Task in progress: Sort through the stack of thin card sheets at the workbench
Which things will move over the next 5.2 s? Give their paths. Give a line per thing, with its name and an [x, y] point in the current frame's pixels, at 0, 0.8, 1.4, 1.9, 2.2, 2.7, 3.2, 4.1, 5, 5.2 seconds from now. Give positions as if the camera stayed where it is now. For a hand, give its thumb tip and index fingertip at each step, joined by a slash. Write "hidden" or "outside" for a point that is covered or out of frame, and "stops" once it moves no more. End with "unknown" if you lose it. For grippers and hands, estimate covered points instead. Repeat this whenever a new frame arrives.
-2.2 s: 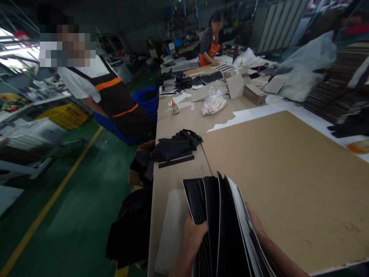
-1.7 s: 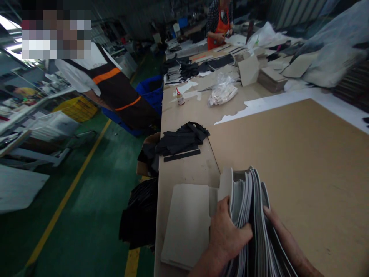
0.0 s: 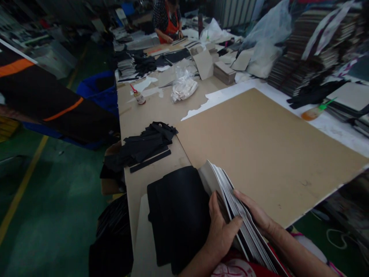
thick stack of grey-backed card sheets: [236, 215] [234, 216] [227, 213] stops
right hand: [233, 191]/[223, 197] [233, 199]/[221, 192] [231, 206]/[220, 200] [234, 210]/[221, 197] [238, 217]/[221, 197] [238, 210]/[224, 193] [235, 212]/[223, 203] [237, 210]/[226, 196] [231, 217]/[226, 214] [236, 213]/[225, 203]

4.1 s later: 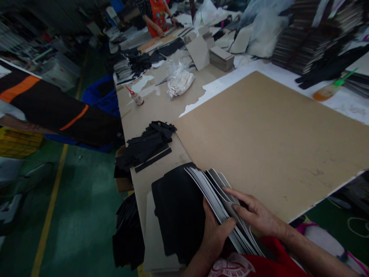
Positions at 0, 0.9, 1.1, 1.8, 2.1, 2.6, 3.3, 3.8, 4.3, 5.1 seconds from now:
left hand: [234, 218]/[214, 194] [234, 217]/[215, 195] [235, 220]/[216, 195] [236, 220]/[213, 194] [240, 226]/[215, 195] [241, 224]/[215, 195] [232, 222]/[216, 198] [231, 218]/[213, 194] stops
right hand: [234, 206]/[223, 192] [227, 213]/[222, 210] [232, 209]/[221, 200] [226, 215]/[222, 210] [227, 213]/[222, 209] [228, 212]/[221, 207] [236, 209]/[224, 208] [226, 211]/[223, 209] [228, 209]/[223, 209] [236, 205]/[223, 198]

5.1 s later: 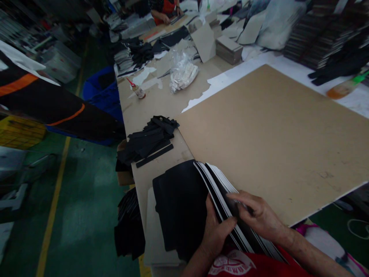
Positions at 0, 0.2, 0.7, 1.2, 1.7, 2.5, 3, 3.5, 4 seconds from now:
thick stack of grey-backed card sheets: [229, 208] [230, 208] [230, 209] [231, 208] [232, 208] [231, 206] [232, 206] [230, 201] [242, 202]
left hand: [235, 219]/[217, 193] [235, 218]/[218, 193] [235, 219]/[220, 195] [234, 218]/[220, 194] [236, 217]/[221, 194] [235, 216]/[219, 192] [235, 216]/[219, 193] [238, 216]/[219, 191] [228, 209]/[231, 201]
right hand: [240, 206]/[227, 199] [237, 208]/[227, 208] [231, 209]/[226, 207] [232, 208]/[228, 209] [232, 207]/[228, 208] [233, 207]/[228, 206] [239, 204]/[229, 199] [228, 203]/[228, 205] [241, 195]/[237, 193]

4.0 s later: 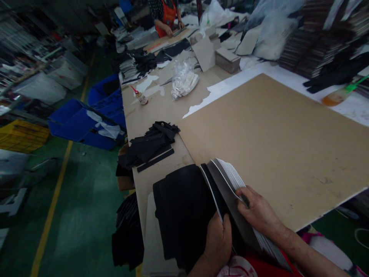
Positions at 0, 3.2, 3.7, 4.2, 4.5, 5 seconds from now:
thick stack of grey-backed card sheets: [242, 208] hidden outside hidden hidden hidden
pile of black card sheets: [182, 214] hidden hidden [184, 212] [172, 224] [172, 224]
thin stack of black card sheets: hidden hidden hidden [205, 204] [201, 209] [200, 211]

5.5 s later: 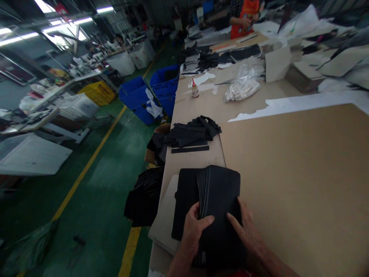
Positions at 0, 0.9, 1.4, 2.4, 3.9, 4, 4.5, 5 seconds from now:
thin stack of black card sheets: [219, 213] [221, 211] [225, 207] [247, 212] [257, 214] [257, 214] [255, 214] [258, 213]
left hand: [213, 218]/[204, 203] [216, 222]/[201, 203] [226, 222]/[217, 207] [259, 215]/[241, 190] [253, 207]/[241, 190] [253, 208]/[241, 190] [252, 209]/[238, 192] [249, 206]/[243, 191]
right hand: [231, 212]/[238, 199] [231, 212]/[233, 200] [236, 208]/[235, 198] [252, 205]/[246, 193] [259, 205]/[252, 196] [256, 204]/[251, 195] [254, 205]/[249, 195] [259, 204]/[250, 194]

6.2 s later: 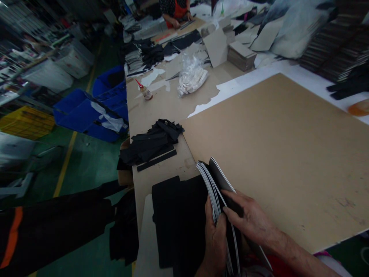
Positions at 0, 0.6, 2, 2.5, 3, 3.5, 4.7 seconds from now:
left hand: [221, 210]/[211, 194] [222, 212]/[212, 194] [220, 210]/[218, 198] stops
right hand: [227, 207]/[220, 190] [227, 205]/[219, 197] [227, 203]/[223, 192] [227, 203]/[223, 193] [227, 203]/[223, 192] [225, 205]/[222, 193] [226, 206]/[222, 199]

